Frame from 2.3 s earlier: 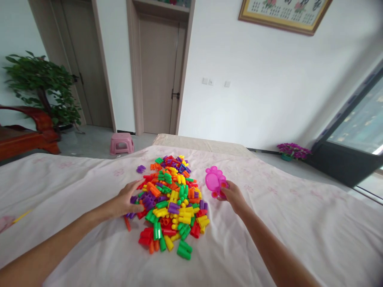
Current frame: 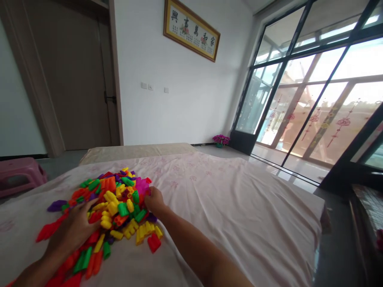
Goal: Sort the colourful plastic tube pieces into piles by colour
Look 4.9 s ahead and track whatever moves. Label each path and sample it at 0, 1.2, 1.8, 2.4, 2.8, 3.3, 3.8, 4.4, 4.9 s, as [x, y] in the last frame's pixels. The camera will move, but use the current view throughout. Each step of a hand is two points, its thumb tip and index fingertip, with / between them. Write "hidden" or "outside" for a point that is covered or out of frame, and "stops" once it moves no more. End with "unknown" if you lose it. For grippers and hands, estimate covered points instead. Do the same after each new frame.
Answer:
pink flower-shaped plastic scoop: [142, 189] [164, 176] [160, 176] [160, 176] [160, 177] [160, 177] [158, 177] [156, 177] [153, 179]
pile of colourful plastic tube pieces: [105, 211] [108, 218] [108, 218] [108, 218] [108, 218] [108, 218] [108, 218] [105, 216] [111, 217]
left hand: [104, 211]/[101, 198] [35, 232]/[33, 229] [35, 232]/[33, 228] [35, 233]/[33, 229] [35, 232]/[33, 229] [34, 233]/[33, 229] [29, 232]/[30, 226] [147, 215]/[150, 200] [118, 196]/[119, 190]
right hand: [147, 198]/[145, 196] [168, 182]/[168, 180] [166, 183]/[165, 180] [165, 184]/[165, 179] unknown

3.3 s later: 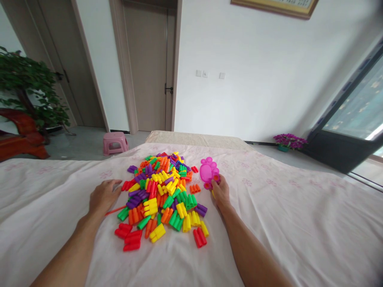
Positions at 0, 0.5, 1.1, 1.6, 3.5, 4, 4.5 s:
left hand: [121, 185]/[120, 182] [118, 184]/[119, 180] [195, 208]/[199, 194] [172, 180]/[173, 174] [133, 174]/[132, 172] [130, 176]/[130, 174] [130, 177]/[130, 174]

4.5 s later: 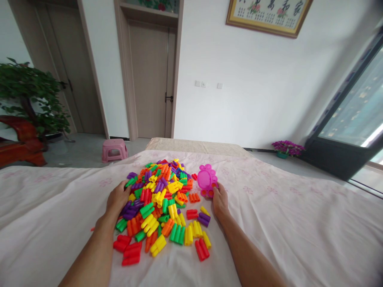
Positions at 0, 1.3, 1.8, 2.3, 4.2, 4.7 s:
pink flower-shaped plastic scoop: [206, 179] [187, 179] [178, 168] hidden [188, 181] [202, 174]
pile of colourful plastic tube pieces: [157, 202] [165, 203] [165, 211] [163, 209] [167, 201] [162, 196]
left hand: [130, 185]/[130, 182] [157, 180]/[152, 172] [154, 165]/[160, 165] [135, 189]/[137, 189] [173, 186]/[172, 171] [208, 270]/[211, 242]
right hand: [213, 184]/[212, 184] [190, 187]/[189, 186] [184, 173]/[181, 173] unknown

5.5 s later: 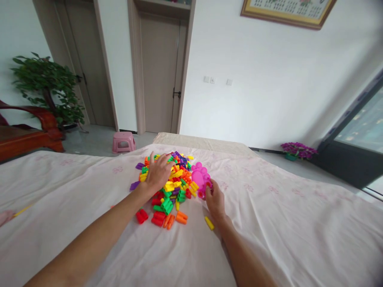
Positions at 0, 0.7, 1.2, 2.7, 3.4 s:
left hand: [170, 167]/[175, 166] [133, 182]/[137, 179] [139, 183]/[140, 179] [132, 181]/[134, 177] [149, 179]/[152, 174]

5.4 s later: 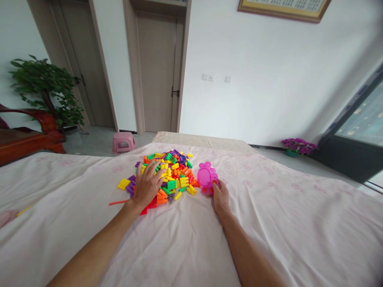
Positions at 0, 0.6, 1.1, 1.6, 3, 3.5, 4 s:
pink flower-shaped plastic scoop: [206, 176] [206, 176] [200, 152] [185, 157] [190, 175] [174, 154] [200, 171]
pile of colourful plastic tube pieces: [165, 177] [164, 178] [164, 179] [164, 180] [164, 183] [165, 189] [165, 188]
left hand: [161, 177]/[166, 171] [131, 177]/[132, 175] [139, 173]/[139, 170] [140, 172]/[141, 168] [164, 179]/[158, 169] [155, 162]/[162, 161] [146, 157]/[147, 158]
right hand: [213, 181]/[212, 180] [212, 181]/[211, 181] [207, 158]/[206, 152] [195, 160]/[191, 155] [192, 183]/[190, 180] [184, 163]/[182, 157] [207, 178]/[205, 174]

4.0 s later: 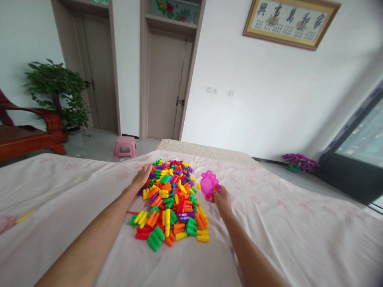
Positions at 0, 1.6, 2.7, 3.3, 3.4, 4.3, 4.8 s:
pink flower-shaped plastic scoop: [208, 184] [215, 183] [134, 187] [131, 190] stops
pile of colourful plastic tube pieces: [171, 199] [170, 189] stops
left hand: [153, 165]/[153, 167] [206, 238]/[209, 229] [128, 181]/[122, 179] [185, 189]/[186, 188] [182, 187]/[183, 186] [178, 202]/[181, 202] [129, 190]/[130, 184]
right hand: [214, 192]/[212, 187] [219, 192]/[220, 186] [205, 195]/[204, 194] [193, 196]/[189, 191] [192, 194]/[187, 189] [220, 198]/[218, 194] [239, 215]/[238, 212]

